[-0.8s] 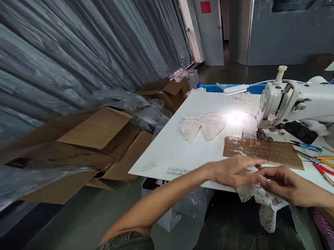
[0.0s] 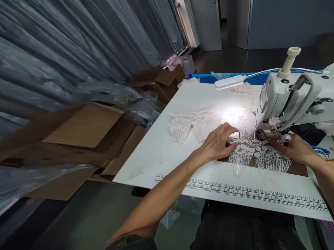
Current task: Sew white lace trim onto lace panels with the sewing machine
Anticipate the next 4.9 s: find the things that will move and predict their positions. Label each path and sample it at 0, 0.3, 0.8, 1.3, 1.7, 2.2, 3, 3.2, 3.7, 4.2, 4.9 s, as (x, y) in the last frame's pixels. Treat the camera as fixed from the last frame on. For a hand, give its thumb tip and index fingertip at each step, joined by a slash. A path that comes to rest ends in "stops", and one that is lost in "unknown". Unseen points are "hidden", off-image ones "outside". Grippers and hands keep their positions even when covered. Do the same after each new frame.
white lace panel: (258, 154) (262, 155) (248, 165) (245, 159) (241, 158) (240, 157) (241, 158) (241, 158) (241, 158) (245, 165) (249, 156)
left hand: (237, 143)/(238, 134) (252, 168)/(256, 157) (249, 149)/(245, 142) (241, 155)/(239, 144) (238, 154)/(238, 138) (238, 151)/(238, 137) (239, 150)/(236, 136) (237, 148)/(235, 136) (237, 142)/(240, 136) (249, 156)/(251, 146) (252, 147)/(255, 139)
right hand: (268, 139)/(271, 145) (269, 150)/(282, 150) (247, 146)/(248, 148) (258, 152)/(249, 144) (259, 151)/(250, 143) (261, 152)/(252, 144) (261, 161)/(249, 158) (261, 161)/(249, 158) (261, 162)/(249, 159) (260, 161)/(250, 158) (262, 154)/(252, 148)

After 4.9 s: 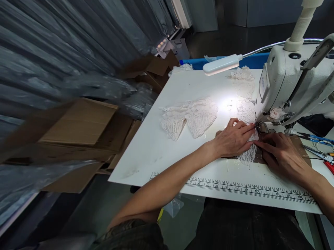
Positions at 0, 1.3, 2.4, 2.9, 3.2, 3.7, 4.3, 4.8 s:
white lace panel: (248, 150) (250, 148) (253, 141) (247, 132) (250, 133) (246, 133) stops
left hand: (252, 141)/(255, 132) (254, 140)/(254, 132) (254, 136)/(254, 127) (250, 115)/(249, 107) (252, 142)/(252, 141) (228, 95)/(222, 75) (223, 77)/(213, 80) (213, 62)/(205, 69)
right hand: (263, 149)/(252, 142) (264, 148)/(252, 142) (262, 142)/(255, 135) (267, 147)/(258, 137) (272, 141)/(262, 136) stops

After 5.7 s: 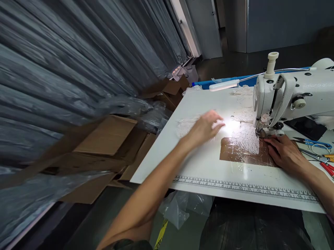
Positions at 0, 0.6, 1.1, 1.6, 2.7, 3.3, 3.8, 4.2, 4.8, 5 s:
white lace panel: (248, 139) (248, 139) (248, 139) (251, 137) (251, 137) (250, 136) (250, 134) (250, 131) (248, 128) (246, 127)
left hand: (225, 123)/(224, 122) (216, 87)/(218, 87) (212, 91)/(213, 92) (253, 148)/(251, 150) (253, 147)/(253, 149) (254, 148)/(253, 149) (253, 152)/(253, 152) (251, 156)/(250, 152) (250, 152)/(252, 145) (250, 151)/(253, 144)
right hand: (267, 145)/(261, 139) (268, 144)/(261, 139) (268, 144)/(261, 140) (269, 143)/(262, 140) (263, 156)/(254, 154) (264, 147)/(256, 139) (264, 148)/(255, 141) (264, 150)/(254, 145) (262, 145)/(254, 138) (263, 147)/(254, 141)

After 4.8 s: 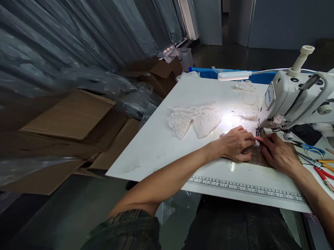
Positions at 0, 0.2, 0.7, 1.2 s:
left hand: (250, 153)/(252, 145) (251, 152)/(253, 144) (253, 151)/(254, 138) (254, 150)/(255, 135)
right hand: (262, 146)/(255, 138) (264, 149)/(255, 141) (268, 145)/(260, 139) (271, 136)/(266, 138)

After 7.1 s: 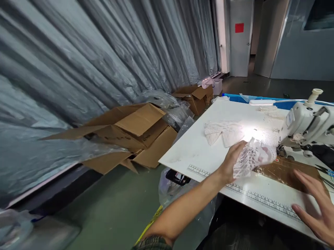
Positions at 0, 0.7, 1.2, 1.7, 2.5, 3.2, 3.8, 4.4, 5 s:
white lace panel: (253, 157) (276, 181) (274, 169) (279, 170) (263, 166) (263, 169) stops
left hand: (248, 139)/(247, 149) (263, 161)/(267, 153) (271, 141)/(272, 144) (271, 174)/(272, 167) (261, 160)/(261, 151) (259, 163)/(262, 152) (261, 161)/(261, 151) (262, 164)/(262, 153) (263, 165)/(262, 153)
right hand: (288, 196)/(289, 167) (289, 178)/(288, 181) (287, 163)/(282, 163) (291, 166)/(294, 164) (278, 164)/(271, 157) (278, 167)/(271, 160) (285, 168)/(273, 164) (284, 172)/(272, 167) (282, 174)/(271, 170)

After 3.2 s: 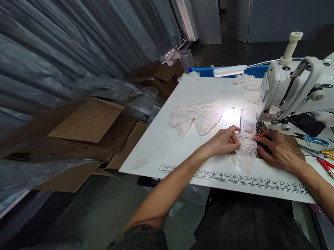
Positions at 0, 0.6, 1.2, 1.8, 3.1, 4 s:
white lace panel: (244, 151) (246, 150) (246, 149) (246, 149) (249, 148) (248, 144)
left hand: (239, 146)/(242, 132) (241, 143)/(241, 132) (243, 146)/(242, 133) (243, 147)/(243, 133) (253, 139)/(254, 135) (251, 137)/(255, 130)
right hand: (259, 146)/(252, 138) (265, 145)/(254, 143) (265, 149)/(253, 146) (263, 151)/(253, 149) (264, 146)/(253, 143) (264, 144)/(254, 139)

